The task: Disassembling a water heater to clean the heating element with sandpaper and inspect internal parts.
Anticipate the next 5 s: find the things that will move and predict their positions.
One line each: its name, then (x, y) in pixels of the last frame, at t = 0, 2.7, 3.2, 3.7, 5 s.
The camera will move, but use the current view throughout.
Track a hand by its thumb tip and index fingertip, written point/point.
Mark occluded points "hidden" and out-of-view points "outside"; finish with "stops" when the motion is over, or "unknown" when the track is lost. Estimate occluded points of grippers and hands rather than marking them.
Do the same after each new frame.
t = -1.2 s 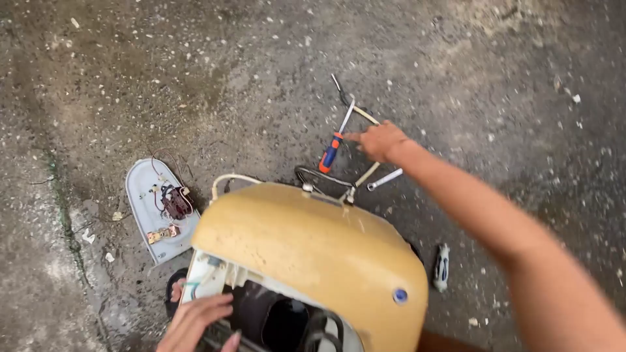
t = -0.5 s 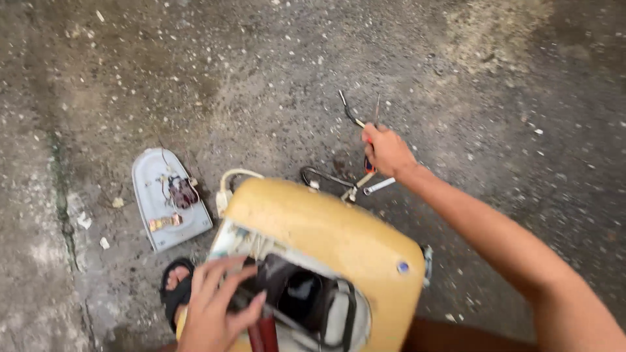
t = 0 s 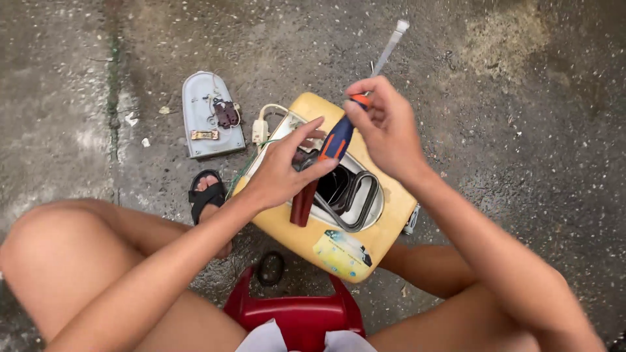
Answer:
folded red-brown sandpaper: (303, 202) (317, 230) (333, 225) (351, 228) (310, 204)
looped metal heating element: (342, 200) (342, 200) (342, 200) (342, 200) (346, 240)
right hand: (349, 104)/(350, 90) (300, 238)/(322, 207) (323, 235)/(335, 212) (349, 243)/(358, 223) (326, 234)/(308, 211)

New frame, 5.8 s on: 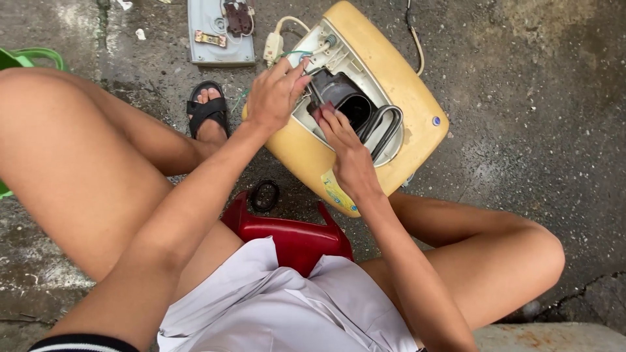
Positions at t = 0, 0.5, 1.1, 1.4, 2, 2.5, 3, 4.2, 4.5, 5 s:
folded red-brown sandpaper: (324, 112) (332, 114) (335, 120) (326, 100) (336, 111) (335, 120) (334, 118) (349, 142) (319, 96) (319, 95)
right hand: (352, 151)/(319, 111) (355, 154)/(325, 114) (346, 145)/(326, 124) (338, 131)/(319, 108) (348, 136)/(331, 108) (350, 149)/(330, 119) (357, 159)/(329, 114) (351, 172)/(336, 146) (341, 130)/(310, 108) (347, 143)/(312, 100)

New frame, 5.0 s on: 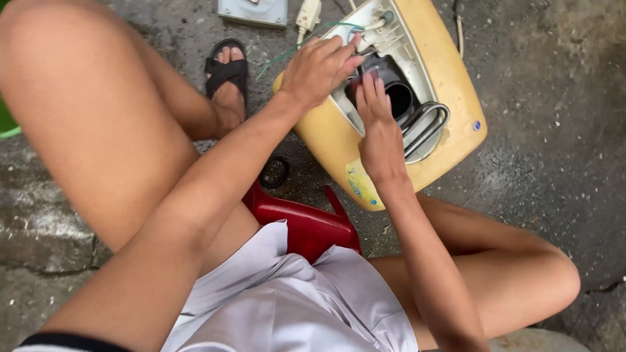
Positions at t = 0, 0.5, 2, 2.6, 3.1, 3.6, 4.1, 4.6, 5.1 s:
folded red-brown sandpaper: (369, 82) (378, 75) (377, 88) (391, 95) (403, 100) (398, 85) (388, 95) (389, 100) (384, 93)
looped metal heating element: (396, 119) (396, 122) (393, 123) (394, 119) (382, 135) (382, 130) (383, 132) (383, 133) (388, 129)
right hand: (388, 139)/(360, 87) (378, 135)/(372, 83) (389, 122)/(373, 70) (390, 91)/(367, 70) (423, 97)/(397, 86) (412, 79)/(390, 69) (398, 85)/(375, 78) (394, 88)/(373, 90) (392, 77)/(374, 73)

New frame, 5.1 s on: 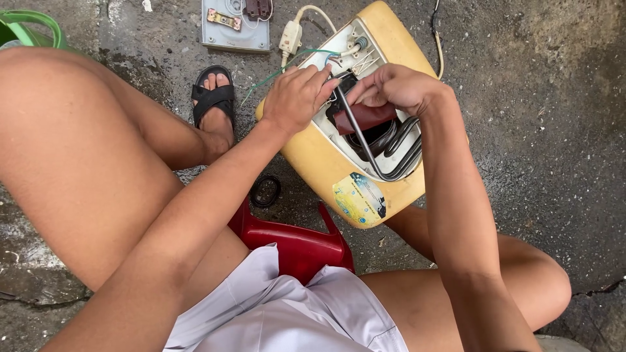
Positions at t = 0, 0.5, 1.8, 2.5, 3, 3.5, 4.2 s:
folded red-brown sandpaper: (364, 116) (359, 107) (365, 121) (363, 112) (382, 102) (387, 125) (375, 105)
looped metal heating element: (370, 152) (366, 153) (367, 153) (368, 152) (383, 148) (385, 149) (381, 145)
left hand: (337, 84)/(330, 65) (339, 86)/(332, 65) (339, 87)/(332, 65) (345, 89)/(339, 68) (371, 78)/(368, 54) (370, 78)/(364, 63) (368, 79)/(358, 64)
right hand: (370, 101)/(353, 98) (365, 91)/(362, 71) (370, 104)/(365, 91) (372, 99)/(375, 90) (400, 94)/(398, 78) (395, 112)/(391, 98) (384, 97)/(383, 83)

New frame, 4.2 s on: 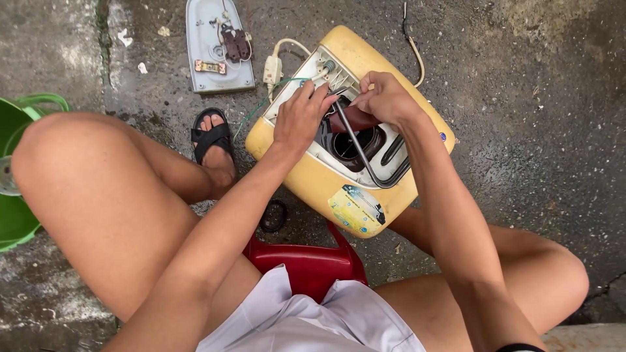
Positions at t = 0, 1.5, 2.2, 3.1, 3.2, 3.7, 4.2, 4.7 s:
folded red-brown sandpaper: (352, 119) (358, 133) (405, 103) (329, 151) (334, 145) (337, 141) (397, 92) (493, 50)
looped metal heating element: (363, 156) (364, 160) (381, 148) (374, 137) (375, 130) (374, 132) (363, 118) (364, 104)
left hand: (337, 98)/(327, 87) (338, 98)/(326, 86) (342, 87)/(321, 98) (306, 141)/(300, 152) (309, 144)/(302, 152) (310, 145)/(306, 154) (304, 134)/(307, 136) (303, 113)/(290, 134)
right hand: (359, 111)/(355, 99) (360, 122)/(361, 111) (425, 101)/(426, 94) (338, 179)/(326, 180) (349, 175)/(334, 175) (356, 163)/(342, 168) (430, 136)/(398, 126) (490, 75)/(483, 81)

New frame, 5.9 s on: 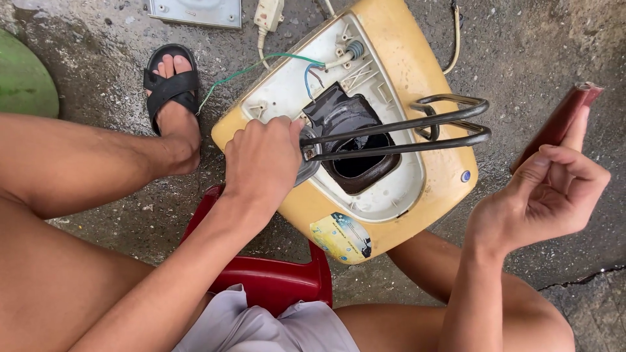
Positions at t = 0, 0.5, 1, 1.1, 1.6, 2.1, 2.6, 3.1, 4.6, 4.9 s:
folded red-brown sandpaper: (558, 125) (449, 148) (386, 171) (429, 166) (434, 164) (453, 171) (403, 176) (421, 176) (375, 170) (472, 128)
looped metal heating element: (397, 137) (382, 137) (387, 131) (385, 132) (384, 137) (375, 139) (382, 142) (386, 145) (396, 111) (368, 105)
left hand: (299, 122)/(285, 138) (299, 125)/(286, 140) (299, 131)/(284, 138) (298, 133)/(284, 140) (300, 133)/(284, 141) (302, 138)/(284, 143) (305, 146)/(289, 152) (307, 143)/(292, 148) (317, 149)/(294, 146) (310, 142)/(287, 138)
right hand: (551, 160)/(545, 159) (439, 190)/(426, 190) (401, 207)/(392, 210) (422, 203)/(415, 211) (424, 202)/(418, 207) (426, 208)/(425, 213) (404, 211)/(393, 210) (405, 209)/(400, 199) (395, 199)/(376, 194) (461, 167)/(442, 161)

